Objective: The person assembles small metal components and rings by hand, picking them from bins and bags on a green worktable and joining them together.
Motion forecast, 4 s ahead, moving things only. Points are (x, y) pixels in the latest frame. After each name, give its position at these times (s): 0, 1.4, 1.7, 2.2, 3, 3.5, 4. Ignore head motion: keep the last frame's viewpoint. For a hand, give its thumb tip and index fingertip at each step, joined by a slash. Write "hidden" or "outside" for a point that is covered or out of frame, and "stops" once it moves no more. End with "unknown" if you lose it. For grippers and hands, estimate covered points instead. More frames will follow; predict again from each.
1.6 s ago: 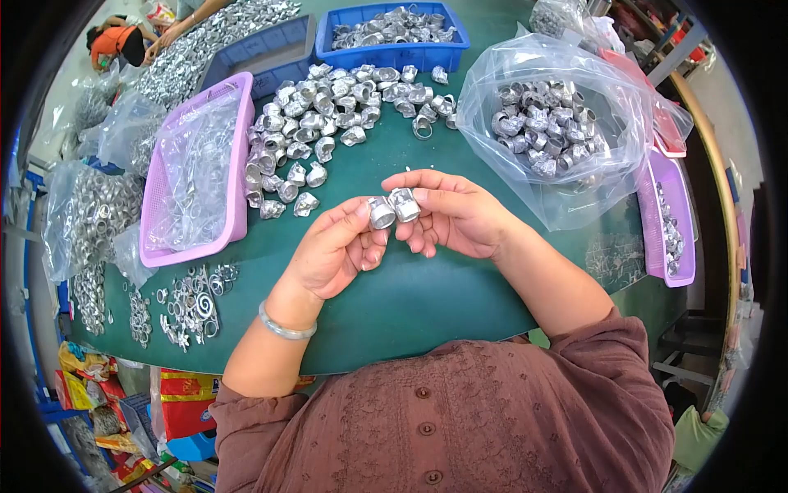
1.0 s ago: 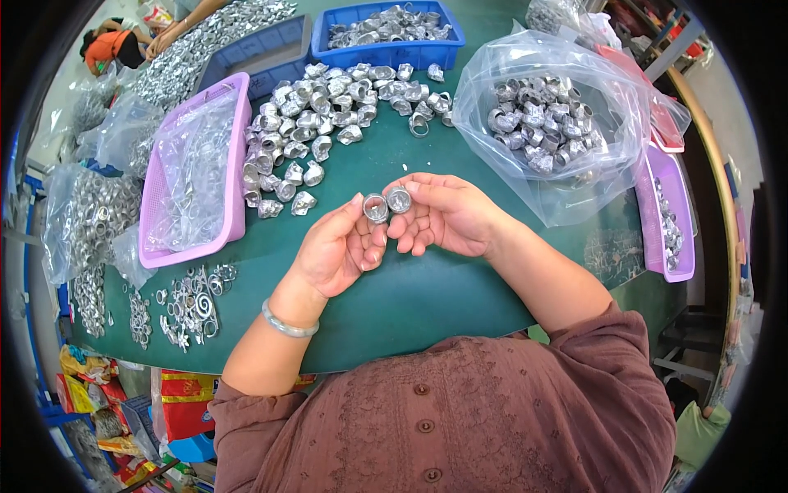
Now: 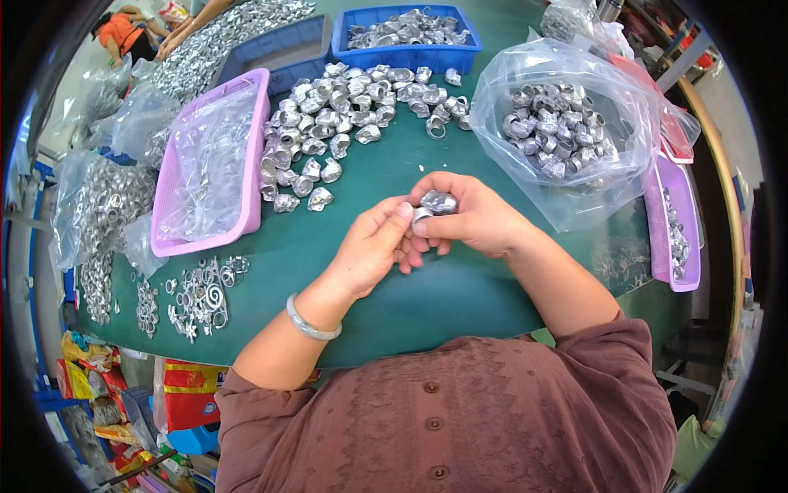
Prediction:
chunky silver ring: (320, 198) (327, 198) (347, 210) (361, 221) stops
chunky silver ring: (331, 170) (358, 180) (369, 199) (382, 209) stops
left hand: (405, 200)/(425, 208) (333, 195)/(334, 167) (345, 205)/(347, 174) (355, 209)/(371, 206) (358, 210)/(375, 214) stops
right hand: (416, 224)/(411, 208) (362, 190)/(356, 169) (375, 211)/(360, 179) (386, 189)/(378, 203) (389, 186)/(381, 204) (389, 185)/(378, 201) (393, 191)/(371, 195)

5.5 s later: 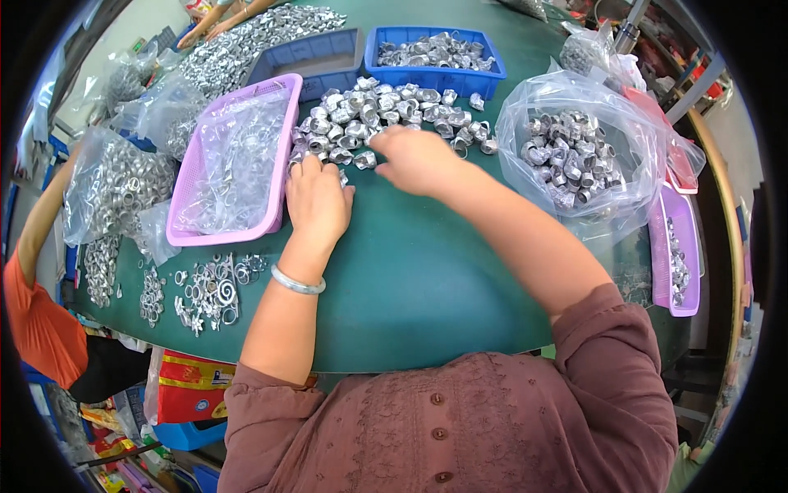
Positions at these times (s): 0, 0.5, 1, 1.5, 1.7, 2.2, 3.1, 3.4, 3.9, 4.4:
chunky silver ring: (341, 179) (359, 174) (391, 196) (399, 207) (400, 211) stops
chunky silver ring: (364, 159) (391, 158) (417, 192) (422, 201) (423, 206) stops
left hand: (346, 188)/(332, 176) (373, 190)/(357, 164) (402, 217)/(392, 173) (411, 222)/(405, 195) (411, 228)/(407, 198) (405, 223)/(408, 209) (387, 191)/(414, 214) (385, 189)/(414, 218) (382, 188)/(409, 218) (387, 195)/(413, 219)
right hand: (387, 169)/(383, 147) (397, 174)/(394, 161) (419, 206)/(408, 177) (424, 227)/(416, 198) (422, 233)/(415, 193) (425, 230)/(414, 200) (435, 188)/(414, 203) stops

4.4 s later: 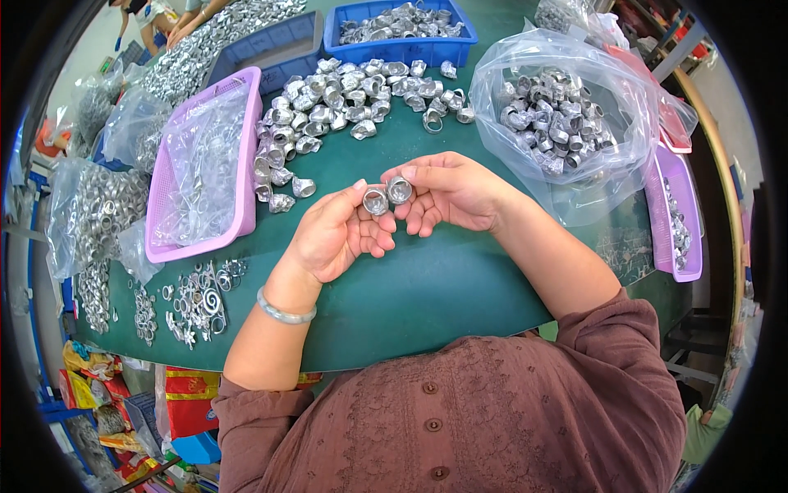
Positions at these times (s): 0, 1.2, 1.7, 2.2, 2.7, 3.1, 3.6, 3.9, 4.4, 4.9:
chunky silver ring: (376, 201) (384, 202) (447, 188) hidden hidden hidden hidden hidden hidden hidden
chunky silver ring: (399, 190) (395, 187) (462, 179) hidden hidden hidden hidden hidden hidden hidden
chunky silver ring: (281, 202) (281, 202) (281, 202) (290, 192) (299, 182) (358, 193) (375, 202) stops
chunky silver ring: (303, 187) (303, 187) (303, 187) (303, 187) (324, 167) (388, 179) (398, 195) (398, 204) stops
left hand: (357, 180)/(387, 202) (374, 185)/(385, 179) (408, 207)/(415, 185) (289, 207)/(286, 188) (304, 188)/(305, 171) (353, 201)/(362, 168) (361, 190)/(383, 185) (355, 185)/(379, 199) stops
right hand: (406, 168)/(392, 187) (401, 200)/(374, 179) (463, 204)/(444, 174) (450, 127)/(442, 101) (336, 186)/(335, 178) (395, 203)/(389, 161) (410, 218)/(388, 179) (410, 205)/(386, 193) (406, 199)/(384, 201) (408, 188)/(386, 201)

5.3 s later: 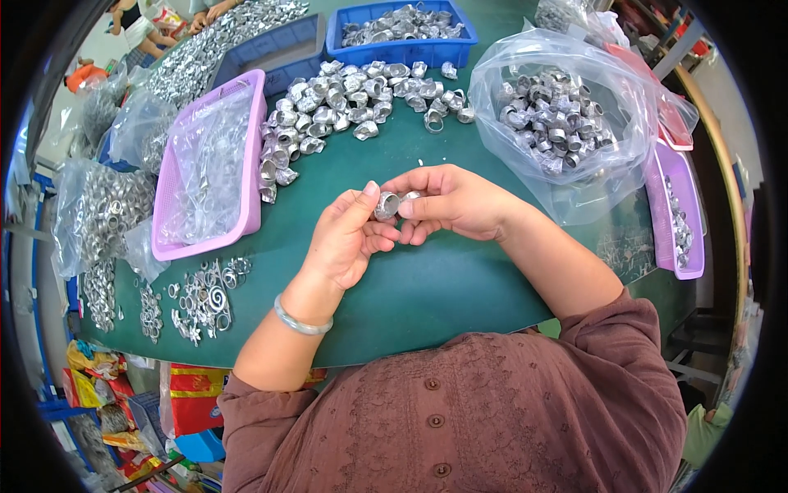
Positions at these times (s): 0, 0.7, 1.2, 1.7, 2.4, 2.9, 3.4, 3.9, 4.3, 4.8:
chunky silver ring: hidden hidden hidden (358, 151) (400, 190) (411, 208) (406, 207) (409, 206) (412, 205) (416, 202)
chunky silver ring: (366, 129) (366, 129) (373, 134) (407, 151) (435, 182) (430, 189) stops
left hand: (366, 180)/(382, 199) (344, 137)/(341, 119) (358, 124)/(359, 120) (356, 153)/(363, 158) (415, 198)/(399, 182) (418, 224)/(410, 167) (407, 213)/(415, 187) (404, 213)/(421, 189) (408, 215)/(422, 189) (416, 211)/(421, 192)
right hand: (402, 201)/(384, 199) (524, 96)/(507, 75) (382, 133)/(380, 126) (410, 152)/(399, 144) (436, 185)/(422, 171) (438, 206)/(422, 172) (443, 207)/(421, 181) (436, 221)/(419, 180) (430, 225)/(417, 175) (426, 218)/(416, 185)

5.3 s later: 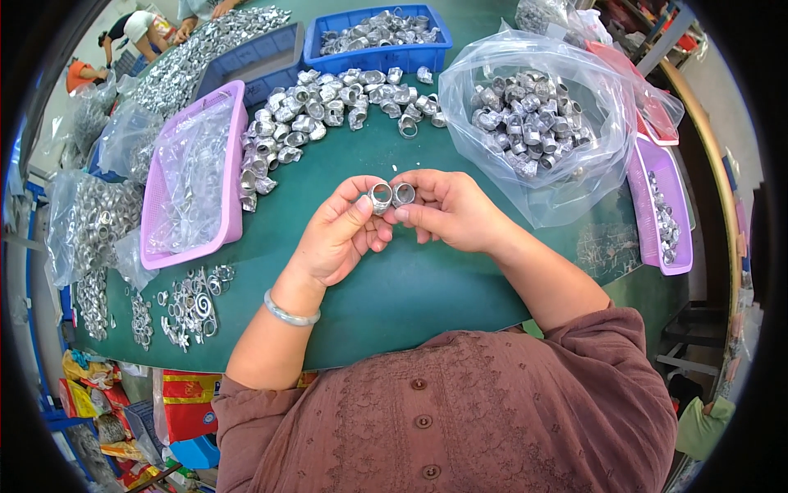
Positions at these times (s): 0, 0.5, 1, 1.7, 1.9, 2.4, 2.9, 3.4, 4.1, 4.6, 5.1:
chunky silver ring: (380, 196) (379, 199) (379, 200) (378, 201) (381, 206) (386, 209) (390, 213) (378, 204) (363, 191) hidden hidden
chunky silver ring: (403, 194) (402, 197) (401, 197) (416, 181) (408, 188) (410, 186) (411, 186) (514, 110) hidden hidden hidden
right hand: (398, 215)/(391, 198) (395, 214)/(395, 203) (397, 216)/(396, 201) (409, 200)/(408, 181) (402, 208)/(402, 187) (401, 205)/(406, 185) (403, 203)/(406, 187) (499, 117)/(509, 97) (467, 148)/(468, 132) (424, 205)/(420, 188) (364, 125)/(355, 120)

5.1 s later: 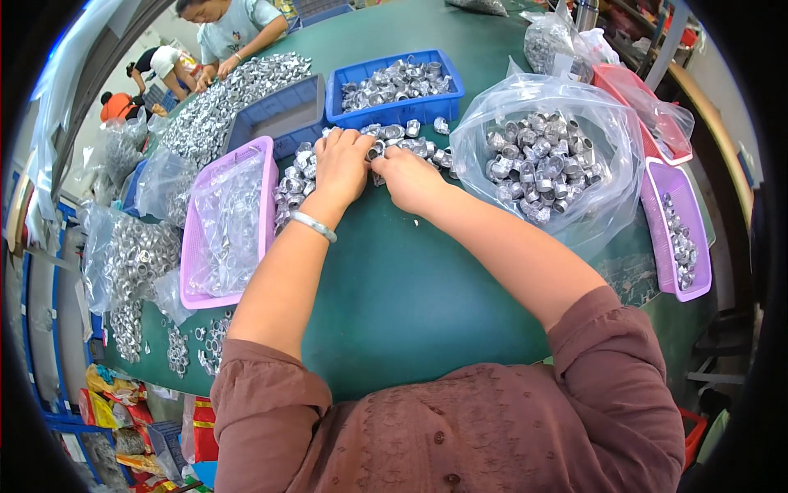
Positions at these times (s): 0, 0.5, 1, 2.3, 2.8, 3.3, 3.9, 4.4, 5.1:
chunky silver ring: (373, 150) (360, 222) (390, 260) stops
chunky silver ring: hidden hidden (403, 243) (409, 255) (409, 256) (411, 254) (419, 249) (414, 248) (410, 250)
chunky silver ring: hidden (384, 195) (391, 223) stops
left hand: (365, 161)/(371, 141) (368, 236)/(356, 208) (394, 276)/(385, 245) stops
right hand: (387, 178)/(379, 174) (396, 191)/(389, 178) (414, 259)/(412, 247) (412, 271)/(409, 230) (416, 269)/(407, 228) (416, 268)/(411, 240) (416, 268)/(424, 242) (417, 266)/(406, 239) (415, 265)/(405, 243)

